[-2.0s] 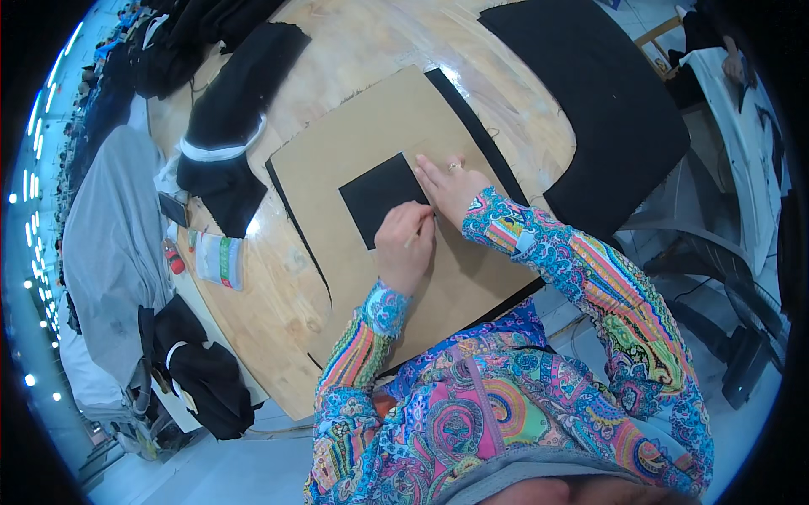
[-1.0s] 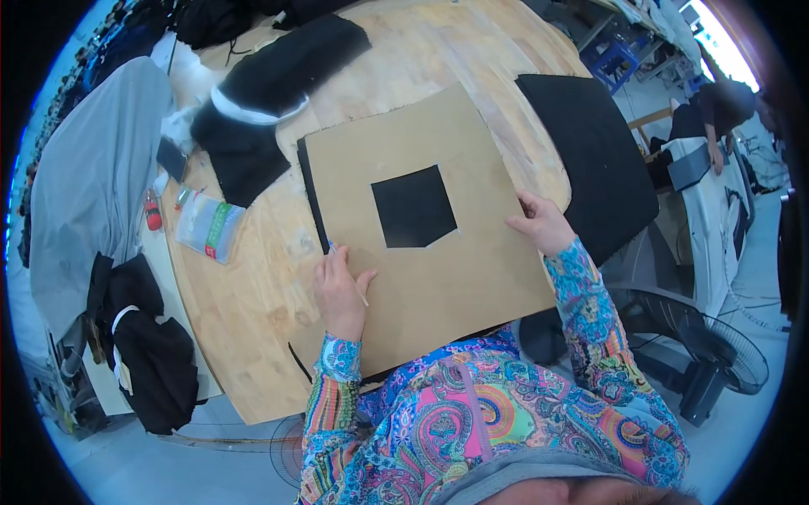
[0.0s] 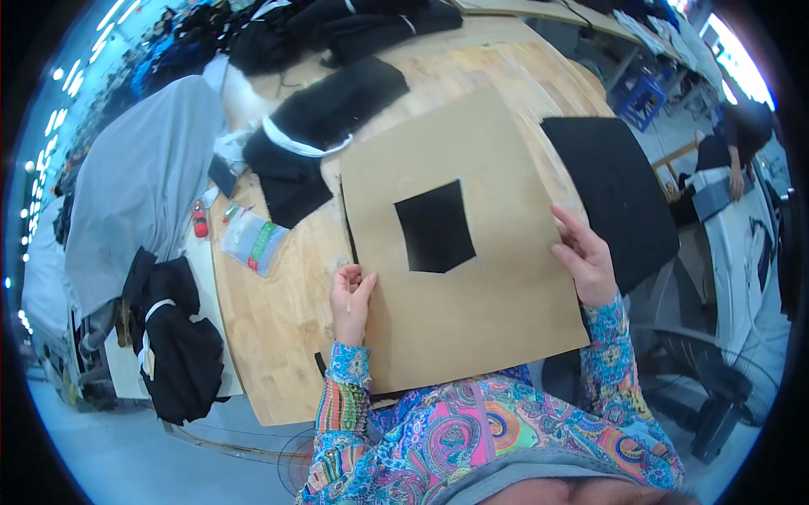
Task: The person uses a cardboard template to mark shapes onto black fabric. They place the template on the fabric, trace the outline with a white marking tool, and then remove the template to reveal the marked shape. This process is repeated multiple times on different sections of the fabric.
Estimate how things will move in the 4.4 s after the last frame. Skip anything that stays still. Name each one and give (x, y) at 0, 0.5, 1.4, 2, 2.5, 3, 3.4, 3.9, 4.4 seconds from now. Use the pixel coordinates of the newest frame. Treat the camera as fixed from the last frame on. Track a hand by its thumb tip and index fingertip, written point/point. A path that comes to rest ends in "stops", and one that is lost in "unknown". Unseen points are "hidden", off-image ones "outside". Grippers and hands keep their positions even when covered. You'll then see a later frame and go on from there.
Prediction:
brown cardboard template with pocket cutout: (458, 271) (312, 308) (282, 295) stops
thin white marking pen: (346, 290) (375, 310) (427, 343) (395, 334) (335, 340) (427, 165) (543, 136) (535, 235) (580, 270)
black fabric panel: (442, 246) (442, 246) (448, 261) (447, 255) (466, 249) (512, 234) (621, 118) (602, 183) (622, 209)
left hand: (373, 276)/(361, 269) (189, 337)/(182, 350) (428, 370)/(428, 361) (416, 335)/(407, 333) (350, 326)/(345, 327) (455, 160)/(441, 162) (563, 136)/(559, 131) (549, 243)/(547, 231) (584, 272)/(583, 267)
right hand: (553, 252)/(547, 208) (526, 262)/(523, 237) (530, 302)/(535, 294) (458, 323)/(444, 328) (538, 280)/(539, 263) (630, 125)/(629, 120) (685, 103)/(683, 98) (648, 214)/(659, 206) (665, 230)/(669, 220)

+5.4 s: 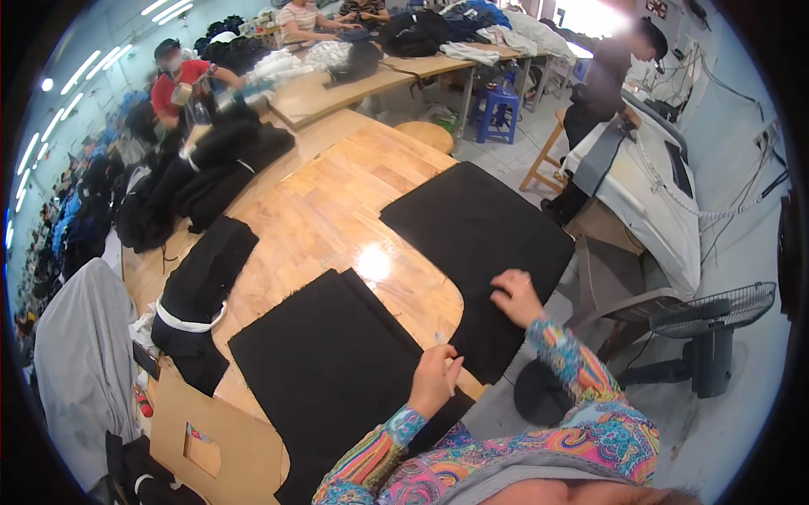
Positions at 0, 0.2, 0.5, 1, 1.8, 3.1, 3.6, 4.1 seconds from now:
brown cardboard template with pocket cutout: (227, 457) (227, 457) (227, 457) (227, 457) (230, 462) (228, 457) (208, 460) (157, 358)
thin white marking pen: (445, 364) (358, 380) (219, 479) (238, 503) hidden hidden hidden hidden
left hand: (461, 361)/(452, 355) (370, 382)/(368, 378) (215, 464)/(216, 464) (232, 491)/(220, 495) (209, 488)/(205, 495) (205, 480)/(202, 487) (167, 478)/(164, 482) (116, 474)/(107, 469)
right hand: (499, 297)/(500, 283) (470, 332)/(469, 314) (402, 402)/(393, 382) (389, 477)/(358, 449) (375, 462)/(358, 423) (435, 439)/(429, 412) (429, 424)/(419, 406) (397, 400)/(392, 363)

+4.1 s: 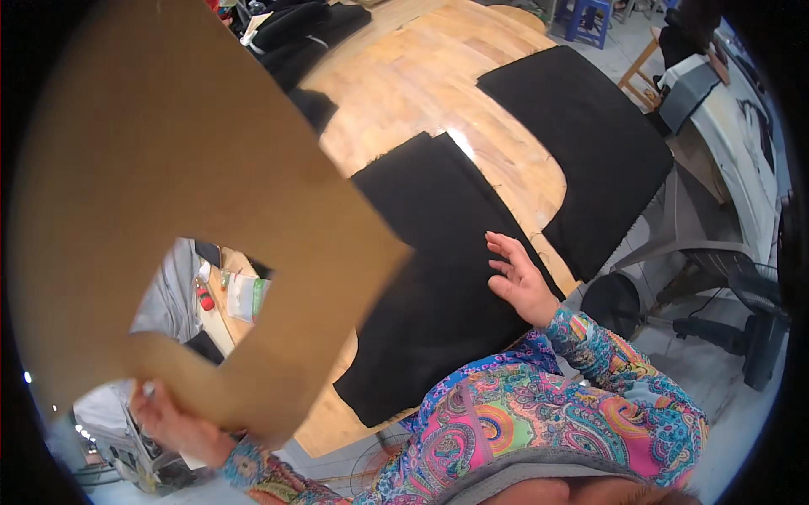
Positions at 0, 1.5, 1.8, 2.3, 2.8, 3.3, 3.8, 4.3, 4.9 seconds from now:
brown cardboard template with pocket cutout: (209, 227) (418, 287) (419, 285) (426, 283) (417, 290) stops
thin white marking pen: hidden (323, 294) (320, 230) (409, 165) stops
left hand: (157, 387)/(148, 382) (340, 287)/(330, 285) (347, 230)/(342, 221) (415, 152)/(411, 146) stops
right hand: (491, 281)/(489, 238) (493, 351)/(476, 311) stops

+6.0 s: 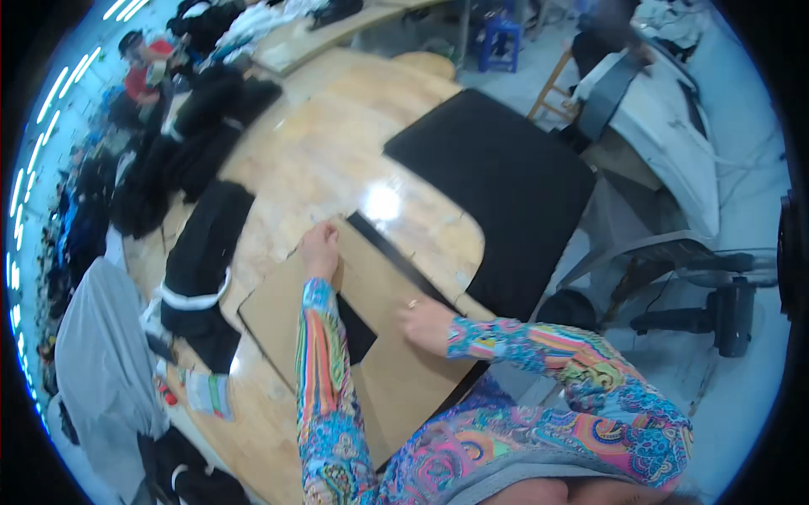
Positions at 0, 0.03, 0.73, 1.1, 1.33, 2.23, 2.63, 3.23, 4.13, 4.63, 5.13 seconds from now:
thin white marking pen: (331, 247) (330, 247) (308, 241) (296, 297) (289, 308) (325, 298) (322, 297) (322, 299) (286, 339) stops
left hand: (334, 232)/(331, 231) (336, 233)/(333, 231) (299, 240)/(313, 236) (305, 283)/(316, 279) (313, 299)/(313, 295) (338, 292)/(333, 292) (336, 291)/(334, 290) (334, 294)/(331, 293) (298, 328)/(297, 328) stops
right hand: (416, 345)/(405, 333) (414, 337)/(406, 328) (404, 320)/(361, 281) (413, 322)/(362, 279) (414, 315)/(360, 277) (415, 287)/(362, 266) (409, 286)/(361, 264) (405, 288)/(362, 267) (416, 327)/(350, 281) stops

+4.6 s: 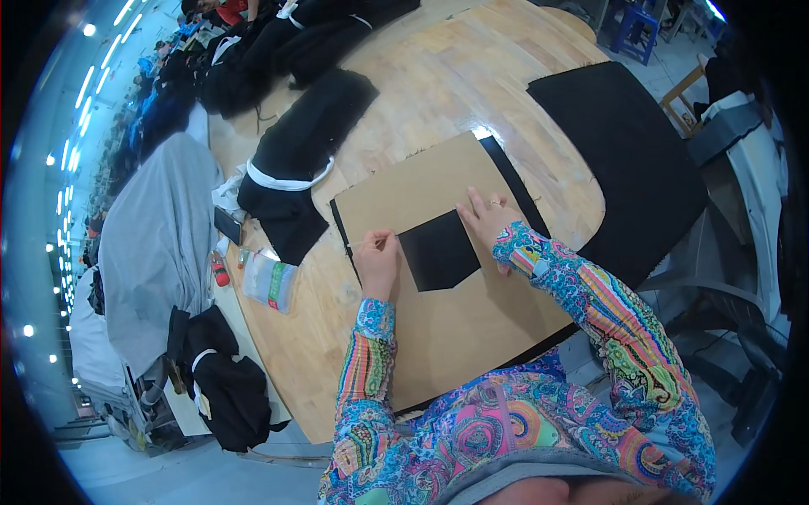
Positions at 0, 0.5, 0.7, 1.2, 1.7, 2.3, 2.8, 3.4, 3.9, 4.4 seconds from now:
thin white marking pen: (373, 241) (373, 241) (374, 240) (376, 238) (398, 289) (373, 248) (381, 244) (402, 299) (393, 287) (424, 296)
left hand: (390, 235)/(388, 235) (390, 234)/(388, 234) (391, 234)/(388, 235) (392, 235)/(387, 235) (409, 285)/(406, 284) (388, 236)/(383, 238) (395, 237)/(390, 243) (413, 291)/(406, 292) (407, 280)/(401, 282) (438, 290)/(432, 290)

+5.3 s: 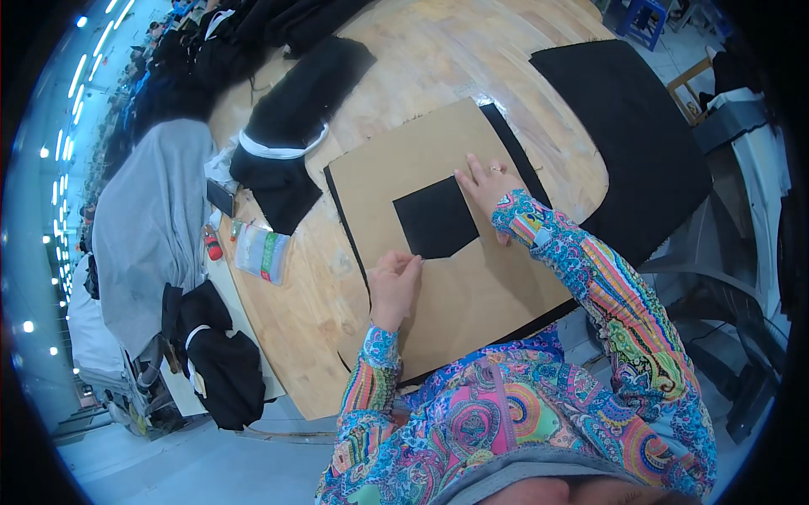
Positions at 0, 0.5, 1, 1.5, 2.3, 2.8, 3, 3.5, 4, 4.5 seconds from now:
thin white marking pen: (398, 266) (396, 266) (429, 264) (416, 266) (460, 246) (440, 259) (434, 263) (439, 261) (438, 262) (429, 266)
left hand: (416, 260)/(412, 261) (412, 260)/(409, 260) (443, 257)/(439, 259) (436, 258)/(430, 258) (471, 241)/(465, 240) (451, 254)/(444, 255) (447, 257)/(440, 258) (451, 254)/(446, 254) (449, 255)/(444, 255) (444, 260)/(439, 261)

